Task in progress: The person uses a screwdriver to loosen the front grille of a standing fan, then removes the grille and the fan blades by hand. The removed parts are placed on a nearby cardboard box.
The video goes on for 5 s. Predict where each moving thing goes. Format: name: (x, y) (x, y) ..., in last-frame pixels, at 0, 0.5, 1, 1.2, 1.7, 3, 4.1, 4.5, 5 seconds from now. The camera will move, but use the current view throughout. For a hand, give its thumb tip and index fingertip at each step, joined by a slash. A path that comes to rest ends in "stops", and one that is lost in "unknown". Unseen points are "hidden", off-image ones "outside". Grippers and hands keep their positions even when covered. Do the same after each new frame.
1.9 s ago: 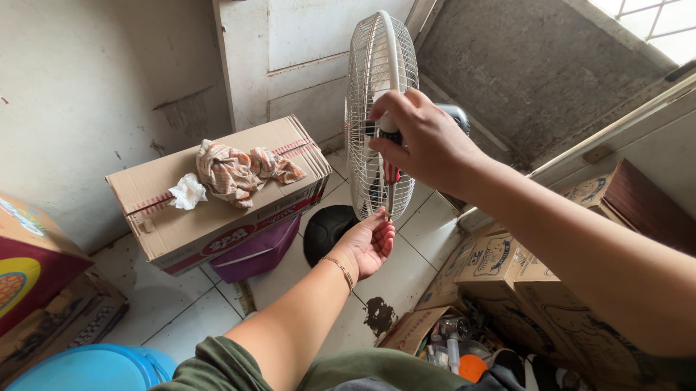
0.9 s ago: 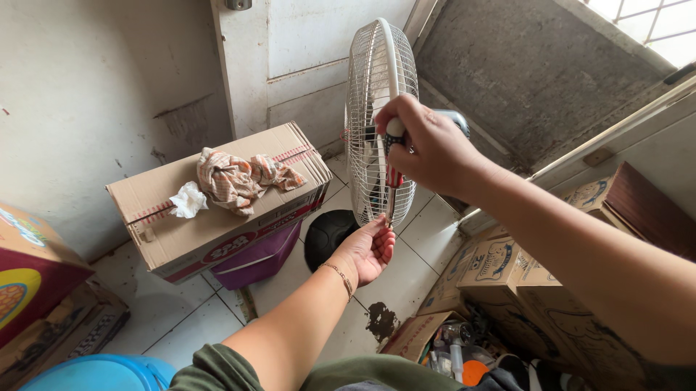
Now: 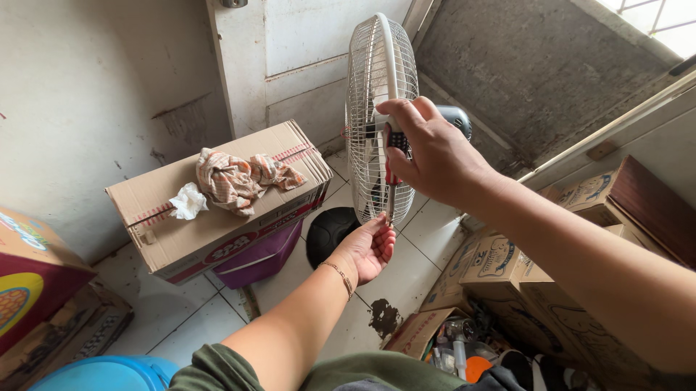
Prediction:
red flag-pattern screwdriver: (393, 171) (393, 172) (397, 167) (396, 167) (397, 168) (395, 172) (401, 172) (401, 173) (410, 174)
right hand: (395, 155)/(385, 110) (379, 153)/(385, 124) (399, 145)/(390, 105) (400, 146)/(394, 111) (414, 141)/(388, 108) (376, 154)/(387, 120) (401, 153)/(407, 117) (401, 155)/(392, 118) (410, 149)/(394, 120)

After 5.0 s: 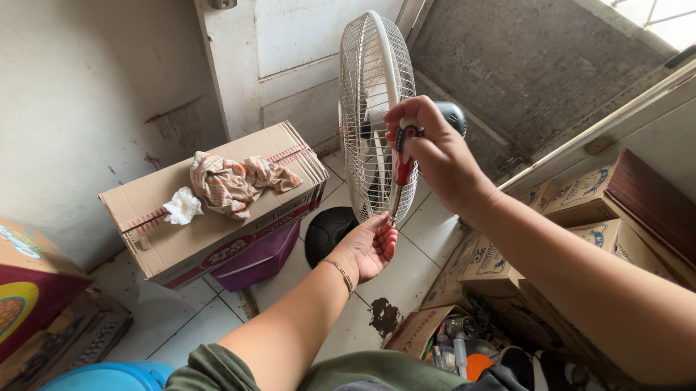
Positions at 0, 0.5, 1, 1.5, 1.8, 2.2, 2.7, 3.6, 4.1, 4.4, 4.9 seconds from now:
red flag-pattern screwdriver: (403, 171) (399, 171) (401, 165) (396, 172) (400, 165) (403, 162) (405, 167) (415, 164) stops
left hand: (385, 213)/(387, 225) (386, 214)/(389, 227) (383, 214)/(383, 226) (389, 211)/(392, 219) (374, 209)/(378, 219) (358, 201)/(382, 217) (364, 182)/(382, 215) (370, 184)/(384, 207) stops
right hand: (402, 146)/(385, 117) (382, 146)/(394, 125) (407, 135)/(397, 107) (376, 153)/(386, 121) (397, 142)/(404, 103) (410, 136)/(399, 101) (388, 142)/(392, 112) (399, 134)/(407, 111) (412, 129)/(406, 96) (416, 128)/(407, 95) (420, 139)/(412, 104)

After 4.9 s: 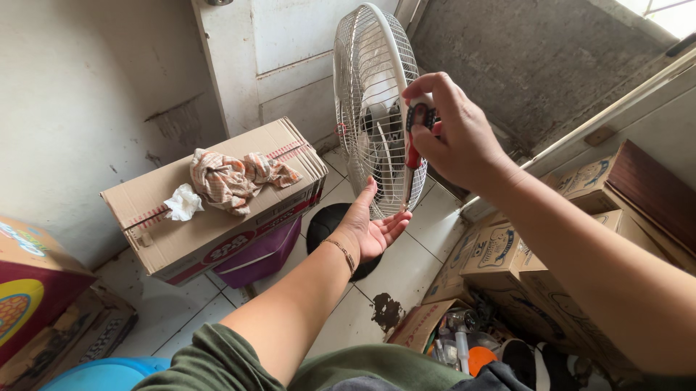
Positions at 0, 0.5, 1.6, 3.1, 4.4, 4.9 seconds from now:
red flag-pattern screwdriver: (413, 153) (414, 156) (500, 224) (262, 117) (145, 190) (150, 194)
standing fan with black base: (393, 119) (392, 119) (399, 122) (379, 104) (379, 96) (379, 96)
left hand: (369, 177)/(385, 202) (369, 175)/(384, 200) (370, 179)/(352, 150) (346, 158)/(359, 134) (181, 209)/(165, 216) (178, 221)/(146, 217)
right hand: (421, 133)/(412, 97) (410, 126)/(413, 85) (494, 193)/(492, 197) (337, 181)/(329, 180) (288, 147)/(286, 148) (299, 146)/(296, 148)

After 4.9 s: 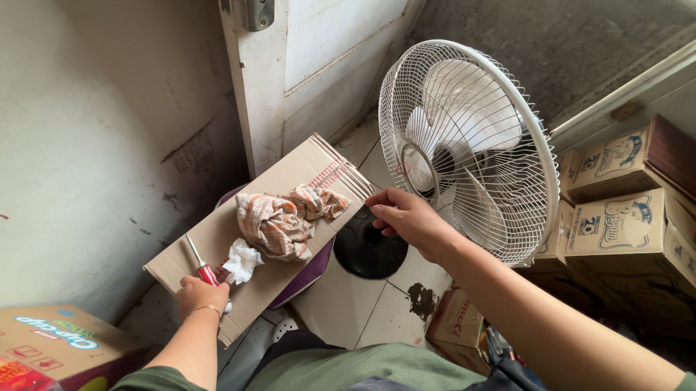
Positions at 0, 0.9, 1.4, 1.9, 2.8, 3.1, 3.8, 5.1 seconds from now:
red flag-pattern screwdriver: (206, 273) (208, 262) (231, 249) (224, 233) (235, 255) stops
white wire front fan grille: (450, 160) (450, 160) (450, 160) (450, 160) (462, 176) (465, 177) (467, 179) (471, 179)
standing fan with black base: (473, 153) (473, 153) (473, 153) (473, 153) (490, 169) stops
left hand: (229, 284)/(194, 286) (226, 275)/(204, 274) (232, 266)/(222, 255) (240, 243)/(223, 227) (430, 161)/(428, 176) (433, 160)/(428, 172) (434, 163)/(433, 179) (446, 164)/(442, 181)
right hand: (376, 208)/(367, 207) (383, 216)/(375, 214) (381, 221)/(374, 217) (390, 212)/(382, 201) (526, 190)/(551, 186) (535, 183)/(553, 180) (539, 184)/(546, 184) (549, 134)/(564, 141)

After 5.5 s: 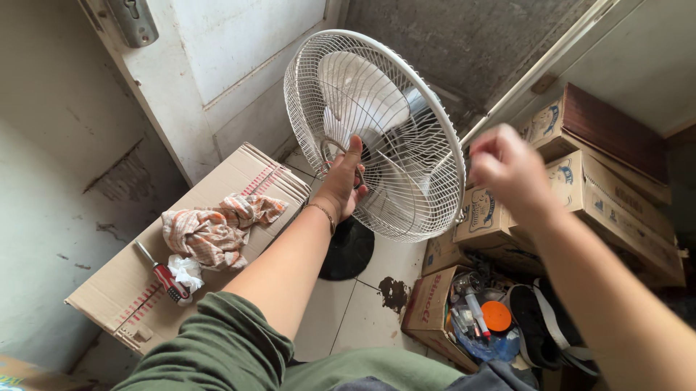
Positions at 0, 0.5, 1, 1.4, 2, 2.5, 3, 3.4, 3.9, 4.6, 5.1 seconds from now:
white wire front fan grille: (364, 144) (366, 139) (375, 142) (377, 141) (377, 140) (381, 144) (387, 146) (386, 149) (381, 148) stops
standing fan with black base: (383, 135) (380, 130) (388, 131) (390, 131) (390, 131) (395, 134) (401, 134) (396, 135) (397, 135) (398, 138) (394, 135)
left hand: (350, 136)/(361, 152) (351, 134)/(361, 152) (354, 132)/(362, 158) (352, 131)/(361, 157) (341, 119)/(355, 151) (330, 118)/(350, 151) (319, 131)/(358, 151) (341, 135)/(364, 164) (338, 133)/(360, 162) (332, 130)/(354, 165) (331, 130)/(353, 161)
right hand: (474, 156)/(472, 147) (465, 187)/(474, 178) (471, 184)/(473, 174) (473, 180)/(476, 170) (471, 189)/(477, 179) (478, 164)/(484, 157) (467, 99)/(472, 94) (461, 93)/(465, 91) (458, 93)/(456, 94) (459, 127)/(464, 121) (456, 121)/(456, 119)

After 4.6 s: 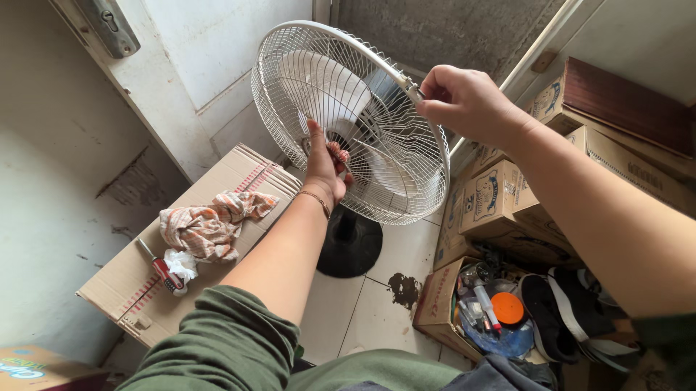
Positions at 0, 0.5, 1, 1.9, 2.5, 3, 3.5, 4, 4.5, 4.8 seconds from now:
white wire front fan grille: (341, 133) (338, 130) (331, 129) (330, 129) (328, 131) (329, 131) (319, 163) (325, 150) (289, 165) (225, 139)
left hand: (305, 119)/(330, 154) (303, 119)/(329, 150) (298, 121)/(319, 154) (292, 118)/(329, 145) (292, 121)/(324, 153) (295, 125)/(322, 145) (287, 153)/(314, 173) (284, 143)/(313, 169) (244, 162)/(277, 172) (218, 174)/(247, 165)
right hand: (419, 108)/(426, 102) (416, 103)/(418, 101) (410, 105)/(412, 105) (416, 150)/(427, 143) (416, 151)/(426, 131) (374, 74)/(382, 67) (401, 85)/(396, 76) (384, 65)/(384, 56) (290, 181)/(287, 160) (244, 208)/(236, 196)

